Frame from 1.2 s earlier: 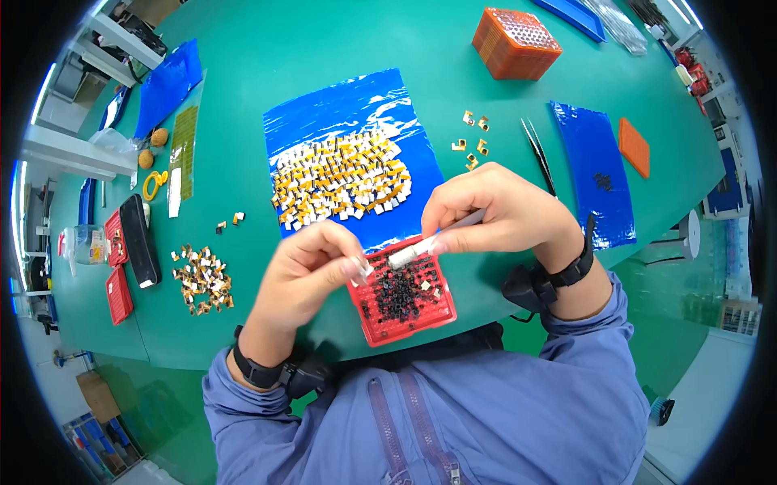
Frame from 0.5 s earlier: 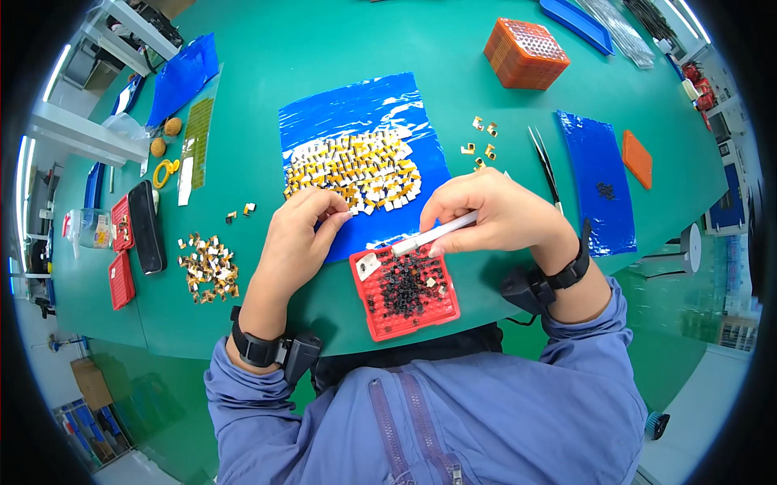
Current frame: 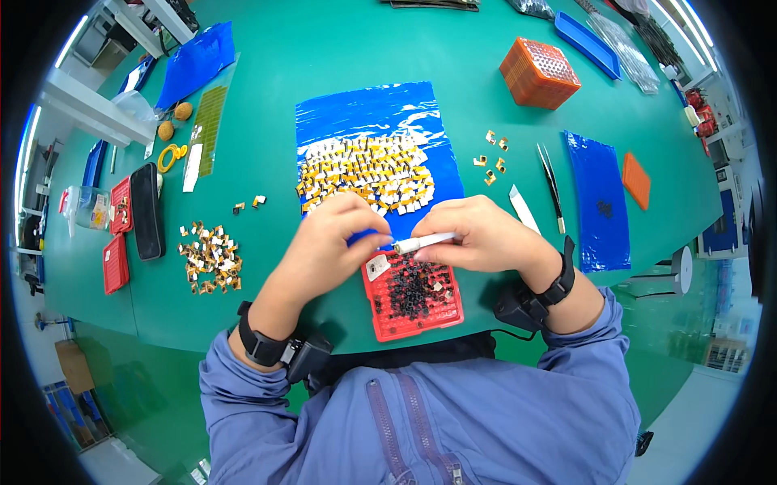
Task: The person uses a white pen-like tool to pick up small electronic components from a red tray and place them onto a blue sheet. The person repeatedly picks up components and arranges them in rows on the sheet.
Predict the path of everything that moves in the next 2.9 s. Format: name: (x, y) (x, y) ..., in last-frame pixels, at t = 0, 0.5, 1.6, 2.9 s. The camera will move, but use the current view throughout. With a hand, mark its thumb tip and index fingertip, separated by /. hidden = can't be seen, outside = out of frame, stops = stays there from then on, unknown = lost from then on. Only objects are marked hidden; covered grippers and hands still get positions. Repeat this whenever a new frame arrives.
white pen-like tool: (430, 240) (442, 229) (461, 204) (425, 253)
left hand: (383, 241)/(381, 231) (394, 245)/(389, 240) (229, 227)/(217, 225) (381, 256)/(377, 251)
right hand: (428, 257)/(420, 243) (436, 241)/(429, 229) (447, 219)/(446, 202) (434, 262)/(436, 259)

